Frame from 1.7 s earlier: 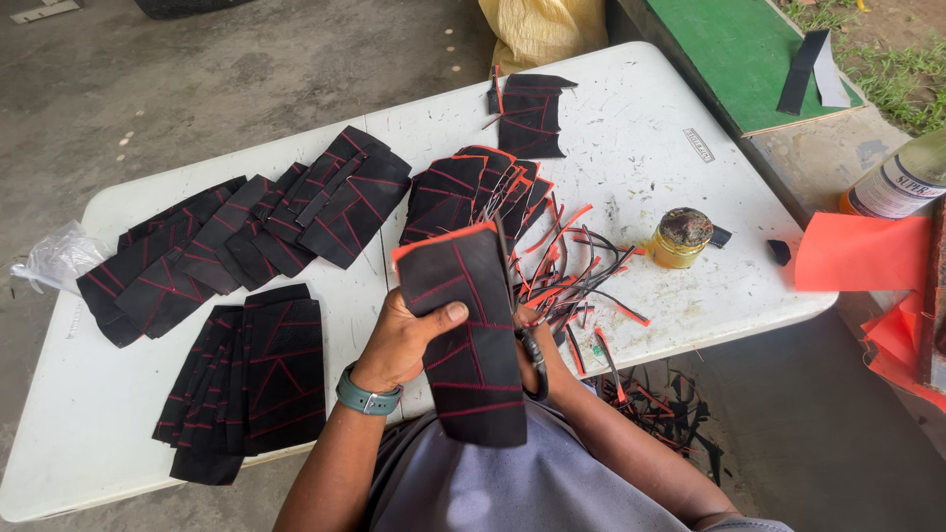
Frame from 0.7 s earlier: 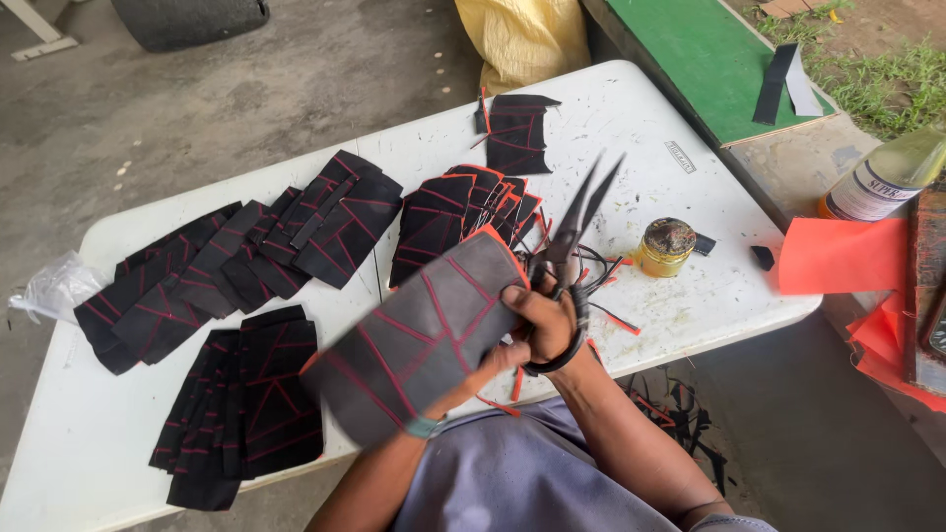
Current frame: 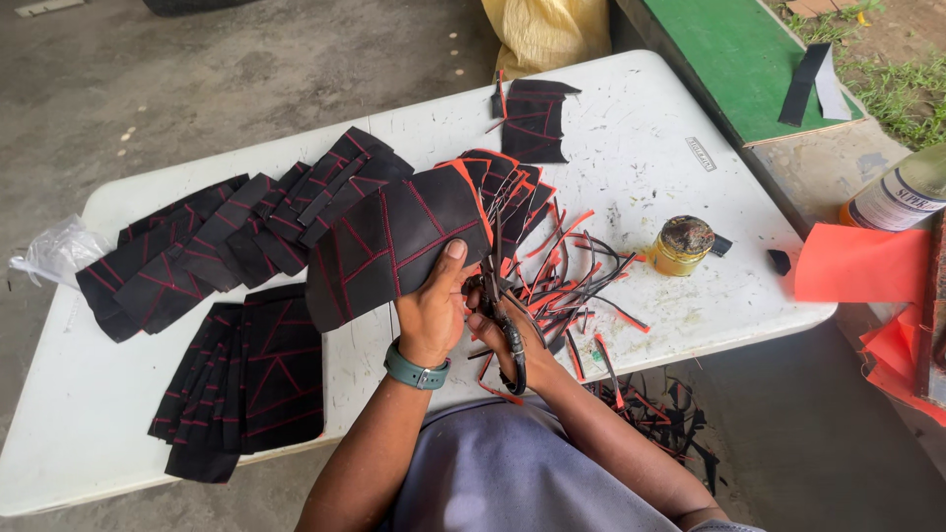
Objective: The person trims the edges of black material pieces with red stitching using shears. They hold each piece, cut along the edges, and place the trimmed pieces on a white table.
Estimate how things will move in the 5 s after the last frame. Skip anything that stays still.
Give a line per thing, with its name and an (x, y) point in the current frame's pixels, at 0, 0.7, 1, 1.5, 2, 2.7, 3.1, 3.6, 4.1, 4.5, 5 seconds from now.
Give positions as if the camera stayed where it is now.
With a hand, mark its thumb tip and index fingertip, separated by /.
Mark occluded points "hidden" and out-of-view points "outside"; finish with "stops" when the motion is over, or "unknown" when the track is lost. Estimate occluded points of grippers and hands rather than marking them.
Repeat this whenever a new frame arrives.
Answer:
black-handled shears: (494, 296) (498, 295) (496, 295) (494, 293) (492, 288) (507, 293) (539, 286) (496, 307) stops
black piece with red stitching: (396, 244) (397, 239) (393, 236) (382, 253) (394, 237) (414, 256) (445, 253) (371, 191) (376, 197) (380, 192) (386, 208)
left hand: (458, 246)/(455, 225) (459, 245)/(454, 222) (459, 244)/(452, 222) (450, 260)/(437, 239) (449, 247)/(438, 229) (467, 268)/(459, 247) (460, 289)/(463, 268) (412, 246)/(404, 214) (420, 249)/(415, 229) (423, 244)/(415, 223) (424, 247)/(417, 209)
right hand: (474, 317)/(472, 307) (474, 316)/(480, 323) (476, 316)/(482, 338) (472, 314)/(474, 316) (474, 314)/(477, 337) (487, 304)/(494, 332) (492, 301)/(502, 313) (485, 348)/(483, 334) (479, 339)/(491, 341) stops

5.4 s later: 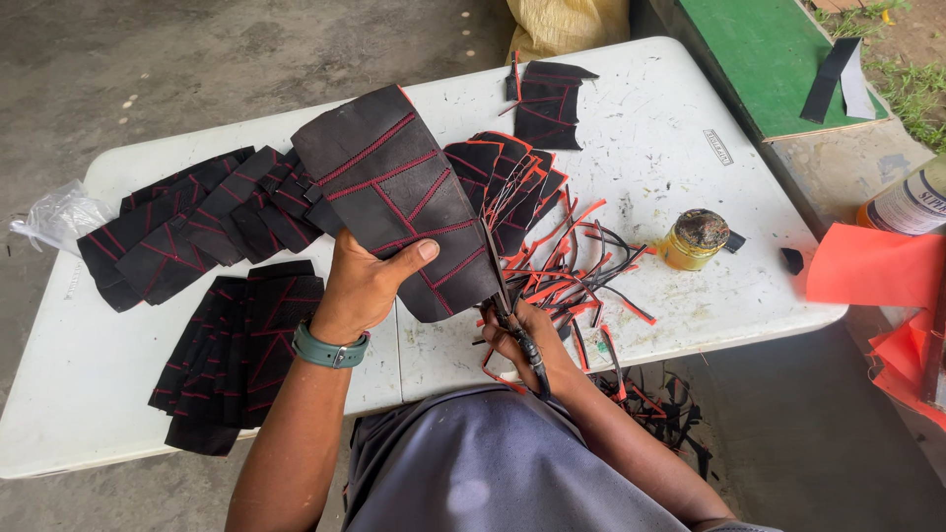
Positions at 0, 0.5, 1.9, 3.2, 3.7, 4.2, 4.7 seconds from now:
black-handled shears: (504, 306) (503, 305) (515, 312) (512, 306) (517, 305) (521, 305) (561, 264)
black piece with red stitching: (399, 201) (401, 209) (443, 263) (447, 279) (462, 308) (467, 324) (427, 245)
left hand: (434, 247)/(433, 216) (431, 243)/(428, 206) (449, 255)/(448, 221) (436, 243)/(429, 202) (457, 263)/(457, 235) (469, 277)/(472, 250) (389, 225)/(379, 202)
right hand: (489, 334)/(498, 329) (485, 330)/(486, 339) (489, 328)/(493, 342) (495, 313)/(494, 330) (481, 325)/(478, 324) (491, 317)/(483, 301) (557, 275)/(508, 293)

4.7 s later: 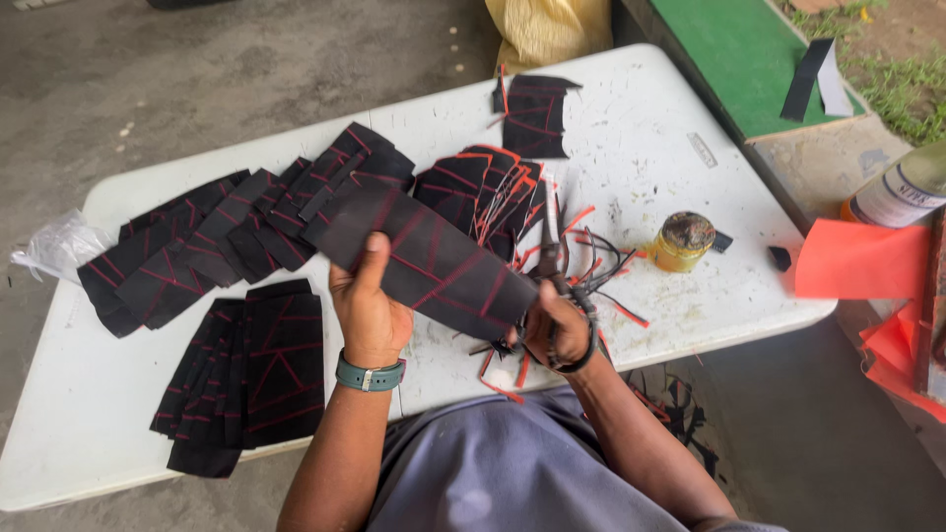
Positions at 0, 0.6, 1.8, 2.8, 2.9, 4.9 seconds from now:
black-handled shears: (551, 269) (623, 217) (640, 256) (789, 249) (792, 254) (612, 260)
black piece with red stitching: (421, 256) (475, 255) (303, 367) stops
bunch of orange and black trimmings: (579, 278) (579, 278) (579, 278) (661, 354) (650, 350) hidden
left hand: (381, 237)/(370, 216) (419, 284)/(412, 261) (411, 398)/(386, 327) (644, 351)/(649, 302) (587, 349)/(587, 290) (410, 505)/(474, 369)
right hand: (548, 280)/(501, 299) (560, 263)/(557, 239) (596, 278)/(608, 278) (727, 256)/(753, 264) (733, 255)/(756, 265) (573, 270)/(582, 284)

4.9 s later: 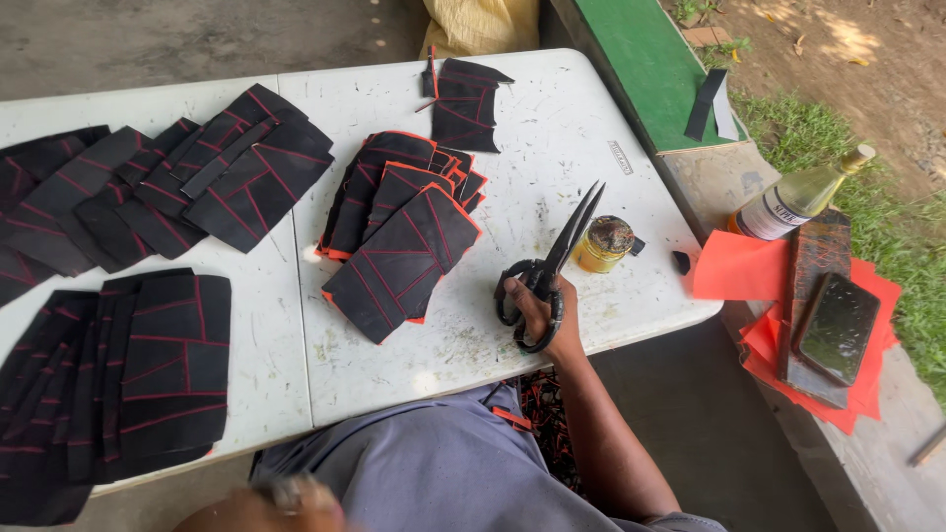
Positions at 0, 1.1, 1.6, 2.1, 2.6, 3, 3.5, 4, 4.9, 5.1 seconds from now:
black-handled shears: (547, 272) (530, 295) (513, 356) (520, 350) (448, 316) (433, 310) (434, 307) (441, 303) stops
black piece with red stitching: (401, 262) (376, 263) (286, 296) (266, 275) (280, 242) (295, 244) (286, 252) (317, 240) (299, 259) (314, 269)
left hand: outside/(413, 409) (399, 319)/(385, 287) (356, 313)/(348, 275) (373, 279)/(362, 243) (370, 255)/(362, 223) (378, 249)/(361, 214) (384, 250)/(369, 220) (380, 249)/(363, 223) (381, 263)/(365, 234) (392, 270)/(380, 240)
right hand: (510, 281)/(518, 295) (492, 329)/(497, 312) (491, 388)/(497, 380) (492, 380)/(508, 383) (429, 347)/(426, 334) (409, 330)/(417, 321) (411, 322)/(422, 335) (417, 319)/(420, 340) (416, 328)/(419, 330) (416, 320)/(421, 325)

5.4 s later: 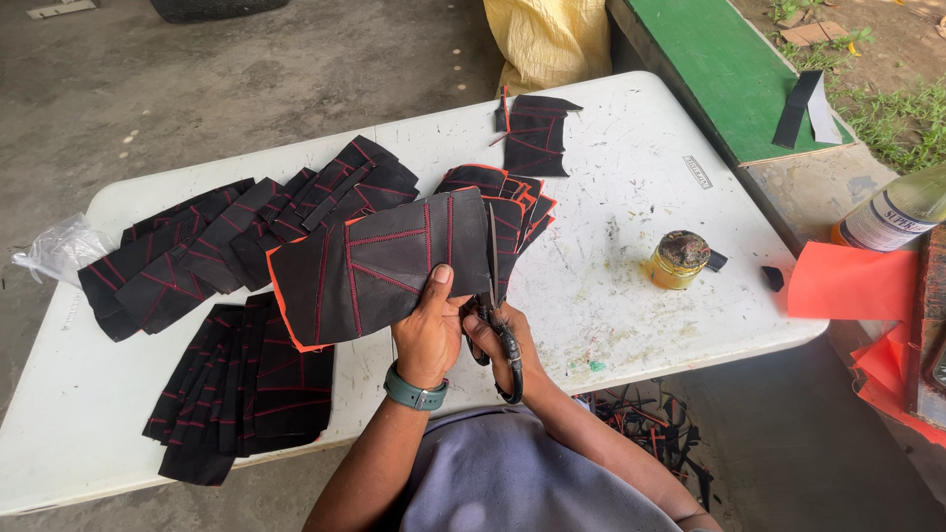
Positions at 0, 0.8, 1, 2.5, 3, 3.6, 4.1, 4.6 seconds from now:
black piece with red stitching: (381, 266) (403, 277) (411, 283) (377, 189) (374, 193) (385, 186) (400, 208) (395, 215)
left hand: (444, 274)/(434, 248) (457, 287)/(454, 261) (463, 297)/(459, 270) (420, 247)/(414, 227) (420, 251)/(415, 233) (421, 245)/(415, 214) (415, 235)/(416, 207) (412, 248)/(410, 221)
right hand: (469, 319)/(472, 331) (482, 319)/(477, 326) (486, 319)/(483, 316) (478, 339)/(483, 327) (484, 338)/(491, 344) (486, 340)/(493, 362) (480, 342)/(486, 354) (476, 344)/(485, 348)

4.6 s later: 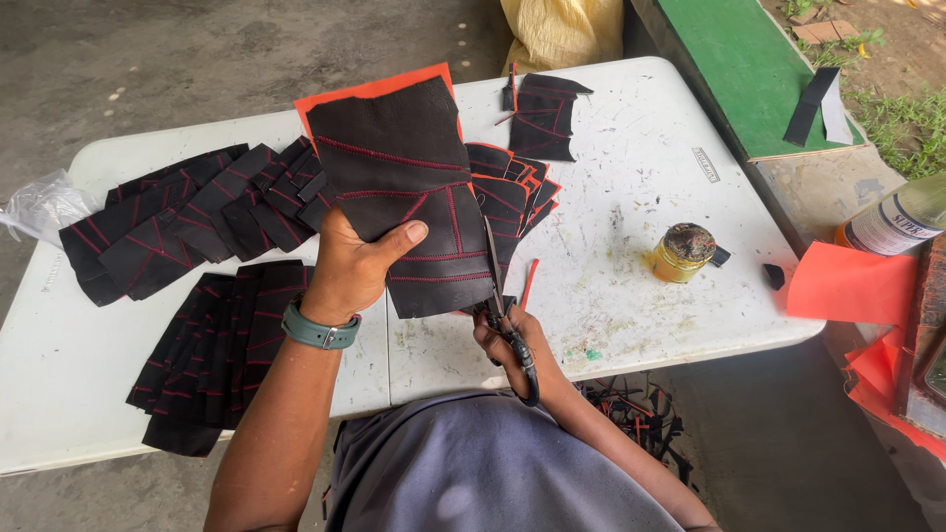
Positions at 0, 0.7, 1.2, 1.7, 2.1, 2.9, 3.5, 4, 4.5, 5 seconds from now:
black-handled shears: (501, 310) (508, 309) (506, 310) (510, 309) (511, 314) (515, 313) (519, 307) (524, 308) (528, 304) (536, 291)
black piece with red stitching: (405, 192) (416, 198) (420, 210) (434, 230) (435, 241) (441, 242) (457, 283) (464, 285) (473, 312) (455, 326)
left hand: (421, 228)/(421, 200) (431, 233)/(431, 206) (437, 242)/(438, 217) (448, 262)/(447, 230) (434, 233)/(433, 208) (441, 236)/(441, 220) (457, 269)/(459, 244) (449, 255)/(442, 215) (457, 273)/(456, 244) (461, 283)/(464, 239)
right hand: (479, 330)/(487, 335) (484, 326)/(490, 336) (482, 327)/(488, 339) (486, 331)/(485, 341) (481, 334)/(487, 344) (488, 328)/(493, 345) (493, 324)/(491, 319) (489, 328)/(499, 336) (500, 315)/(490, 311) (523, 300)/(510, 322)

